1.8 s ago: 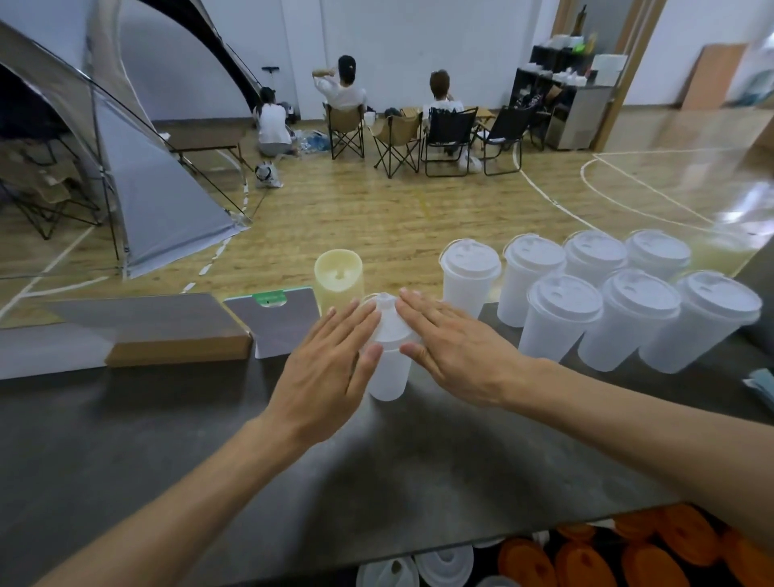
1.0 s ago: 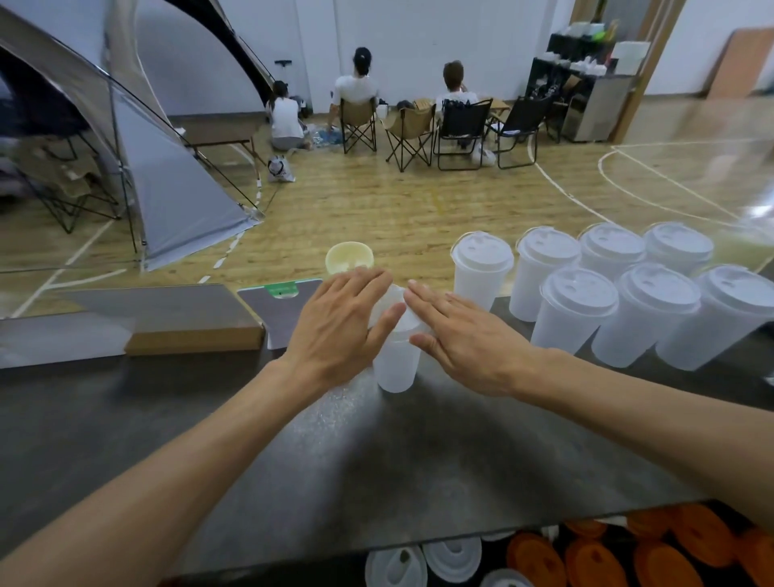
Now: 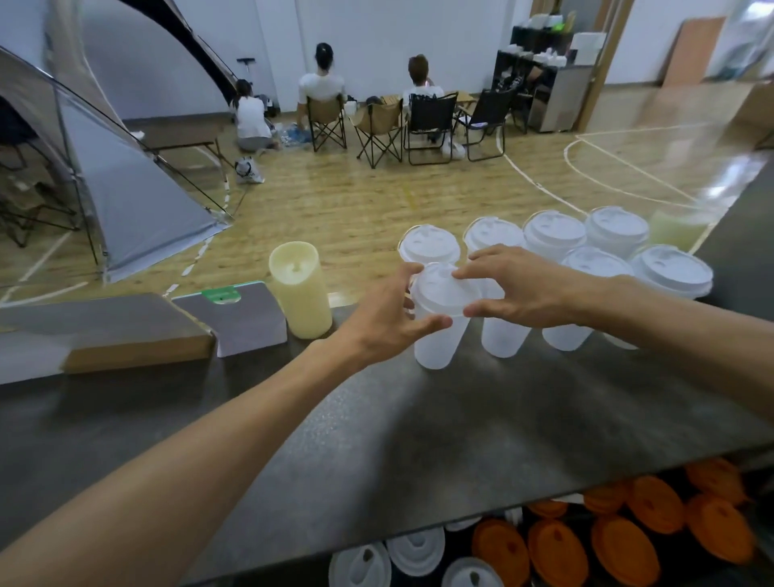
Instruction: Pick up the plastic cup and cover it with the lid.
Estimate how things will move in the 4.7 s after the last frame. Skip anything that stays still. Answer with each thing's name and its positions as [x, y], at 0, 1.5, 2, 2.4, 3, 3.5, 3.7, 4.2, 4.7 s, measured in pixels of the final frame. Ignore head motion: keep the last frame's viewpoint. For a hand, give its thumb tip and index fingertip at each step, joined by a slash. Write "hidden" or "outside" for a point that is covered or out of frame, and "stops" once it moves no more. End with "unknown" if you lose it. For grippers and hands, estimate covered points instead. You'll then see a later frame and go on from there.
translucent plastic cup with white lid: hidden outside outside [272, 376] [319, 366] [314, 370] [311, 373] [314, 376] [324, 366]
left hand: [452, 319]/[429, 266] outside [63, 431]/[20, 346] [331, 381]/[312, 306] [351, 363]/[326, 315] [350, 366]/[324, 317] [350, 366]/[322, 319] [350, 370]/[324, 312] [330, 356]/[327, 317]
right hand: [461, 308]/[449, 270] outside [62, 424]/[40, 346] [317, 374]/[304, 309] [360, 360]/[353, 314] [376, 372]/[351, 325] [369, 390]/[334, 342] [361, 383]/[330, 340] [351, 350]/[361, 299]

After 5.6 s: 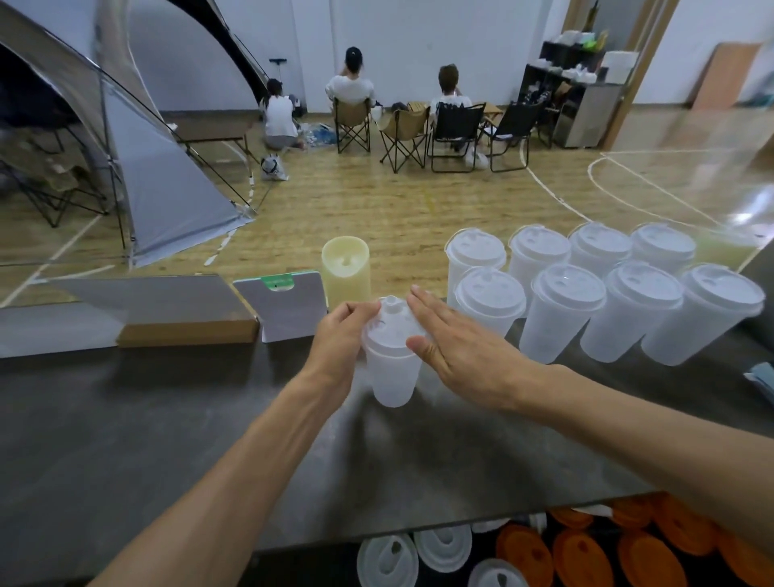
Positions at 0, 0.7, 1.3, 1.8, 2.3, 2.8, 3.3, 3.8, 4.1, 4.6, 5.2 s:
translucent plastic cup with white lid: [394, 351] [447, 375] outside outside [707, 391] stops
translucent plastic cup with white lid: outside outside outside outside outside outside outside outside [282, 357] [400, 361] [403, 359]
left hand: [377, 304]/[380, 315] [454, 394]/[435, 330] outside/[752, 352] outside/[748, 337] [482, 367]/[460, 316] outside outside outside [244, 374]/[237, 323] [389, 370]/[382, 325] [394, 375]/[382, 329]
right hand: [406, 338]/[407, 291] [446, 391]/[432, 317] outside/[769, 332] outside/[768, 311] [497, 363]/[458, 293] outside outside outside [254, 372]/[260, 320] [403, 366]/[412, 317] [415, 304]/[414, 314]

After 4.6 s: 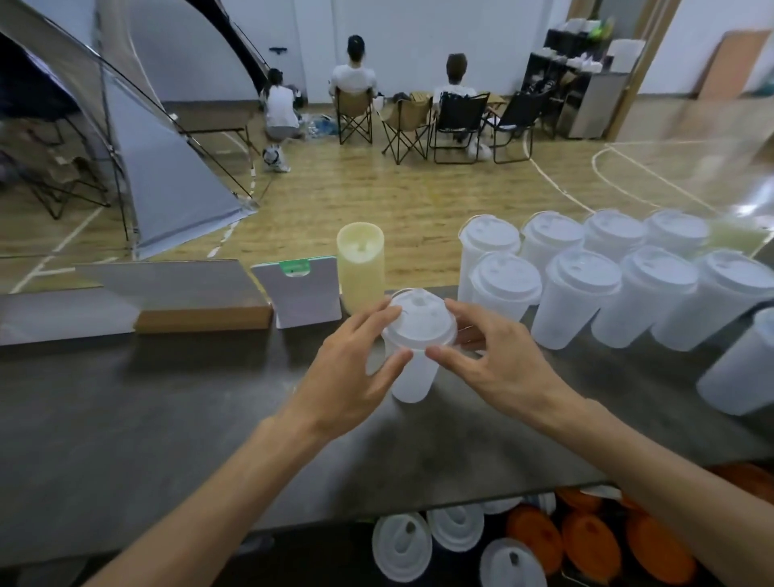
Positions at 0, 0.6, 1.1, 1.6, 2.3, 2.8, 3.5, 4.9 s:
translucent plastic cup with white lid: [417, 345] [419, 343] [420, 343] [419, 343] [418, 337] [417, 338] [418, 339] [712, 347]
left hand: [410, 352]/[401, 308] [415, 357]/[402, 313] [414, 356]/[400, 310] [413, 355]/[398, 310] [406, 384]/[421, 330] [384, 349]/[401, 306] [387, 335]/[400, 303] [744, 353]/[685, 301]
right hand: [425, 347]/[431, 300] [433, 288]/[432, 298] [431, 329]/[424, 291] [414, 326]/[433, 287] [435, 338]/[429, 288] [437, 339]/[429, 289] [432, 337]/[426, 289] [769, 361]/[722, 305]

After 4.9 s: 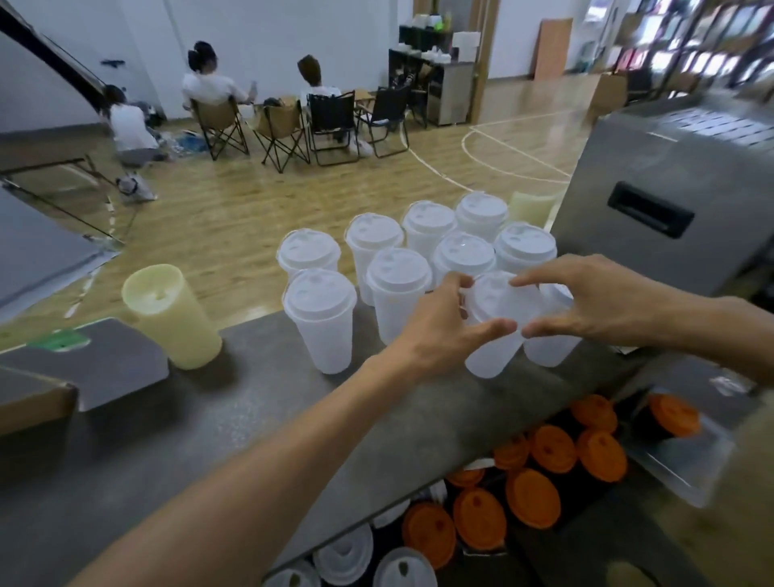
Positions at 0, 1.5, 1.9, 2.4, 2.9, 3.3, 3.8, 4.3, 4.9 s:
translucent plastic cup with white lid: hidden hidden hidden outside outside [157, 436] [177, 431] [190, 430] [188, 431]
left hand: [518, 324]/[478, 282] outside unknown
right hand: [524, 333]/[502, 281] outside outside outside [16, 499]/[49, 368] [213, 439]/[220, 338] [243, 416]/[233, 340] [287, 412]/[247, 356] [294, 434]/[246, 381]

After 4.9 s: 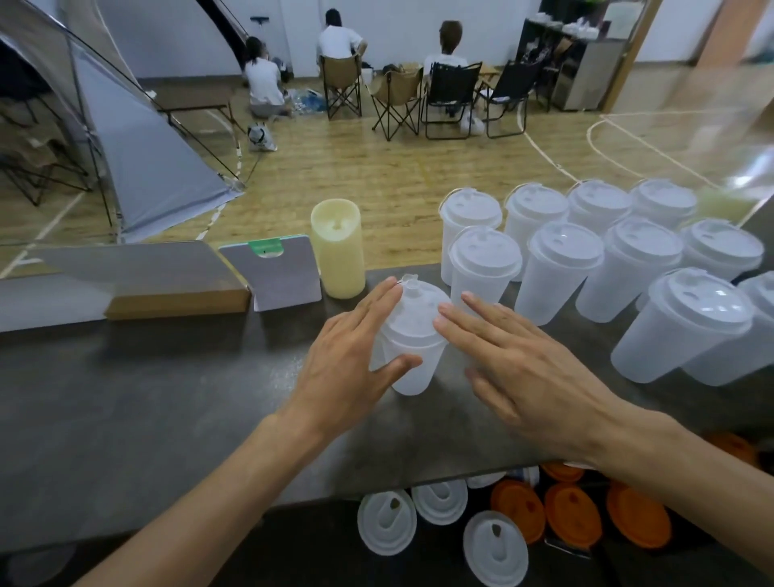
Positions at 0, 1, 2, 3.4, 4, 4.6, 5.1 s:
translucent plastic cup with white lid: [414, 336] [412, 327] [410, 327] [409, 328] [410, 327] [502, 332] [632, 332]
left hand: [418, 357]/[398, 280] [402, 374]/[421, 324] [376, 323]/[398, 295] [414, 280]/[411, 274] [415, 285]/[409, 277] [510, 348]/[483, 273] [644, 344]/[602, 270]
right hand: [466, 371]/[434, 312] [436, 344]/[421, 286] [433, 341]/[418, 286] [432, 340]/[418, 284] [431, 338]/[417, 282] [528, 341]/[502, 281] [665, 345]/[629, 285]

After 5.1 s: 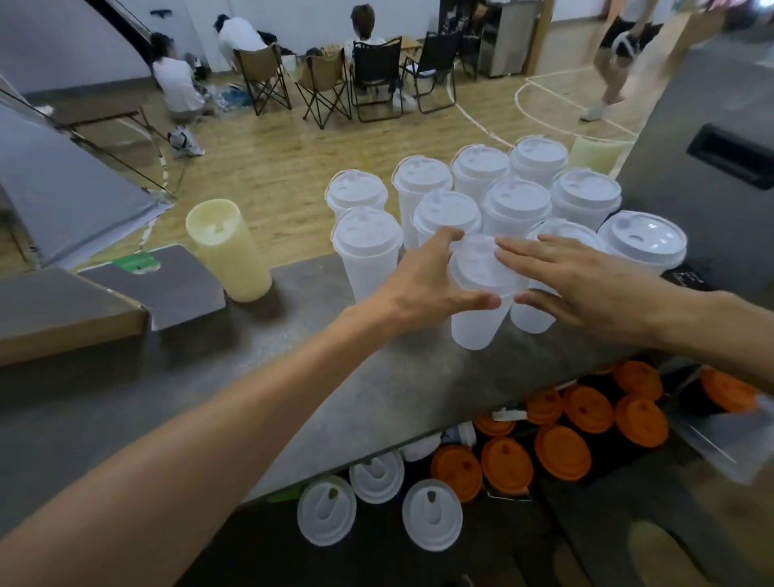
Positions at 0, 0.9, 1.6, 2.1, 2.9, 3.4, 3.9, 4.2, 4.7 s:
translucent plastic cup with white lid: [483, 292] hidden hidden hidden [459, 289] stops
translucent plastic cup with white lid: hidden outside outside outside [163, 328] [181, 331] [191, 332] [179, 335] [167, 339]
left hand: [504, 300]/[469, 234] outside outside outside [253, 338]/[222, 264] [260, 347]/[229, 273] [260, 346]/[231, 275] [260, 345]/[231, 271] [253, 343]/[229, 271]
right hand: [519, 298]/[492, 245] outside outside outside [246, 326]/[248, 259] [266, 334]/[246, 266] [303, 334]/[263, 279] [282, 351]/[245, 303] [265, 357]/[227, 312]

